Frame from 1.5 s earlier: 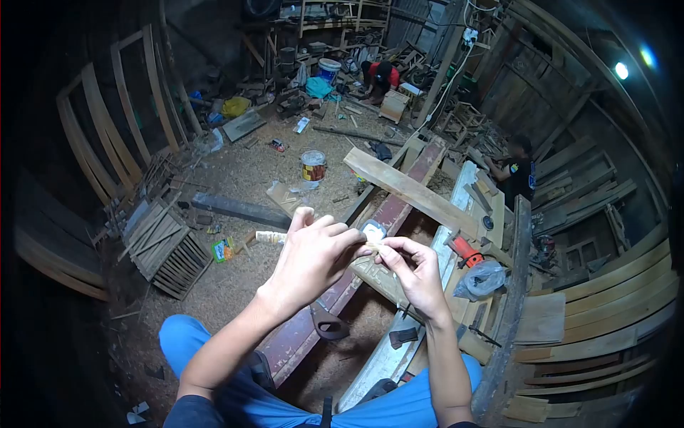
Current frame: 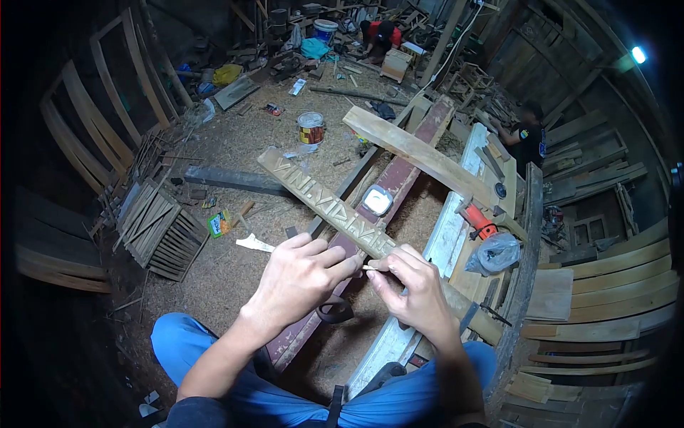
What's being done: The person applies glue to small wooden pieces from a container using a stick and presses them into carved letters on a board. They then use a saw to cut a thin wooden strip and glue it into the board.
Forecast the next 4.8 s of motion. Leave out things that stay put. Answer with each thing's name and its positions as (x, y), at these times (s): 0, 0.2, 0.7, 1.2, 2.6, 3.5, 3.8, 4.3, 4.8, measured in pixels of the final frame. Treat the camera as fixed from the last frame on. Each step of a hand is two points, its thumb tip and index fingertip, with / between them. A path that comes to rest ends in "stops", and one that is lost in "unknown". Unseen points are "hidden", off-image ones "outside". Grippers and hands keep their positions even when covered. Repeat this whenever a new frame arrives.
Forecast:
thin pale wooden strip: (299, 255) (299, 257) (315, 246) (324, 262) (322, 273) (358, 277) (354, 265) (330, 260) (341, 247)
left hand: (338, 274)/(352, 261) (337, 274)/(348, 262) (348, 254)/(356, 233) (357, 258)/(360, 243) (363, 271)/(362, 263) (355, 278)/(353, 290) (355, 265)/(354, 283) (336, 229)/(346, 241) (343, 233)/(351, 245)
right hand: (374, 273)/(378, 267) (372, 273)/(375, 268) (375, 244)/(369, 255) (370, 248)/(367, 252) (374, 268)/(368, 273) (363, 280)/(347, 267) (364, 268)/(354, 257) (358, 259)/(362, 261) (358, 266)/(363, 261)

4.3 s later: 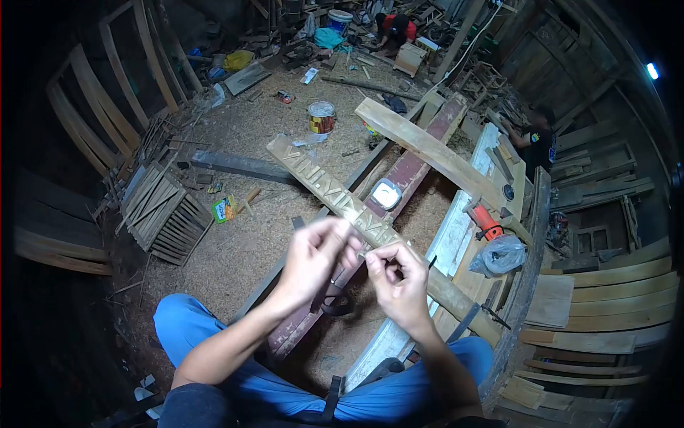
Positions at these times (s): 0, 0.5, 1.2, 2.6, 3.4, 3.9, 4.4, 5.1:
thin pale wooden strip: (340, 255) (352, 241) (345, 289) (369, 287) (368, 290) (367, 290) (376, 272) (327, 260)
left hand: (349, 223)/(357, 236) (356, 228)/(363, 240) (372, 262)/(369, 290) (371, 286)/(378, 296) (370, 296)/(370, 307) (372, 294)/(369, 306) (376, 272)/(375, 286) (362, 266)/(362, 256)
right hand: (368, 255)/(372, 257) (368, 262)/(373, 257) (396, 256)/(377, 253) (383, 286)/(378, 280) (376, 293)/(376, 291) (377, 290)/(380, 288) (384, 267)/(384, 266) (387, 258)/(379, 248)

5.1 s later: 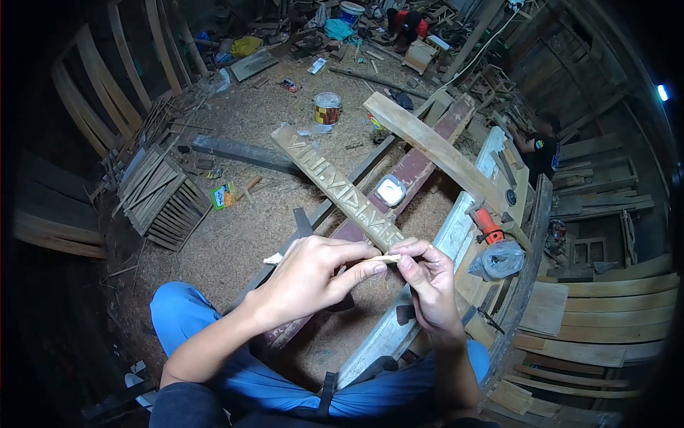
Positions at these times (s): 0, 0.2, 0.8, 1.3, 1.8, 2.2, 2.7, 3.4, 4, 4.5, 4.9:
thin pale wooden strip: (337, 259) (331, 248) (337, 246) (339, 258) (312, 240) (298, 251) (284, 275) (289, 267) (292, 252) stops
hand saw with dark handle: (306, 230) (306, 230) (306, 230) (306, 230) (306, 230) (310, 256) (321, 267) (322, 270) (326, 272) (325, 271) (329, 264)
left hand: (373, 267)/(373, 257) (369, 260)/(376, 240) (379, 256)/(386, 238) (379, 264)/(386, 243) (346, 244)/(352, 225) (298, 248)/(299, 246) (304, 266)/(303, 263) (314, 265)/(309, 255) (313, 266)/(304, 243) (314, 265)/(308, 244) (317, 264)/(309, 245)
right hand: (399, 260)/(391, 250) (400, 252)/(395, 250) (403, 243)/(394, 262) (411, 247)/(389, 261) (378, 236)/(368, 236) (316, 295)/(324, 278) (334, 294)/(343, 277) (333, 300)/(339, 283) (330, 300)/(337, 288) (328, 298)/(333, 285) (336, 289)/(335, 282)

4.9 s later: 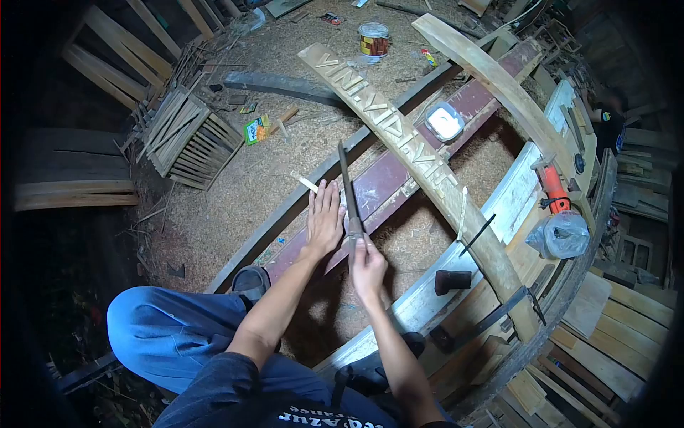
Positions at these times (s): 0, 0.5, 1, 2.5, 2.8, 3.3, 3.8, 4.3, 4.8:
hand saw with dark handle: (352, 205) (341, 212) (343, 209) (347, 204) (344, 203) (351, 216) (347, 218) (343, 219) (338, 214)
left hand: (343, 205)/(336, 181) (341, 206)/(335, 181) (341, 205)/(330, 180) stops
right hand: (361, 240)/(362, 230) (355, 245)/(361, 232) (357, 249)/(364, 234) (355, 247)/(361, 233) (356, 245)/(362, 229) (362, 254)/(369, 240) (363, 256)/(367, 244) (364, 253)/(366, 241) (351, 249)/(358, 234)

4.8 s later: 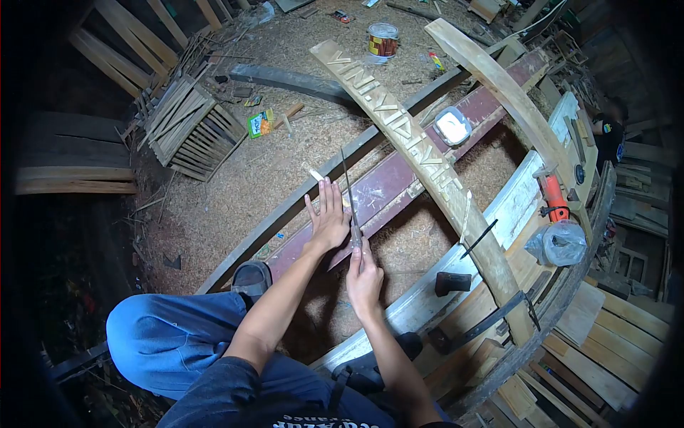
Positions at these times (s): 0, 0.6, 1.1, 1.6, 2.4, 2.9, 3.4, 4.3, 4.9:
right hand: (357, 247)/(364, 232) (359, 248)/(365, 234) (360, 249)/(367, 235) (365, 254)/(370, 237) (364, 241)/(369, 224) (366, 240)/(371, 225) (371, 254)/(374, 239) stops

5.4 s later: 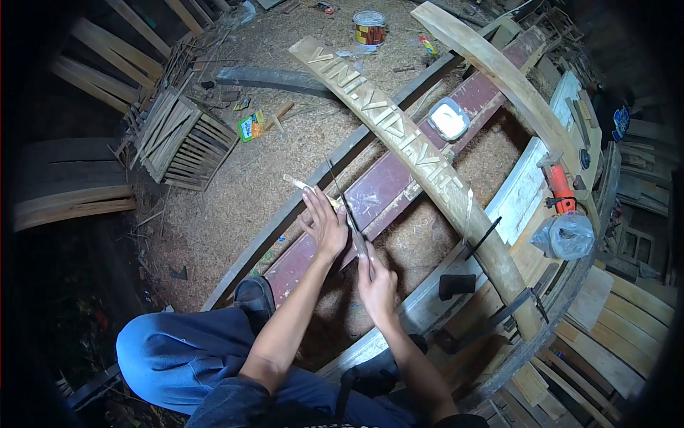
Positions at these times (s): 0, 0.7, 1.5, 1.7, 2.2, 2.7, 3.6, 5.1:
thin pale wooden strip: (311, 190) (316, 190) (321, 190) (321, 191) (320, 193) (316, 193) (314, 208) (330, 212)
hand saw with dark handle: (349, 215) (349, 220) (352, 220) (356, 232) (361, 238) (351, 222) (350, 210) (263, 192)
right hand: (363, 254)/(367, 237) (363, 259)/(367, 243) (361, 259)/(368, 241) (368, 271)/(373, 253) (374, 275)/(378, 259) (366, 259)/(371, 244) (349, 250)/(361, 226) (371, 221)/(386, 192)

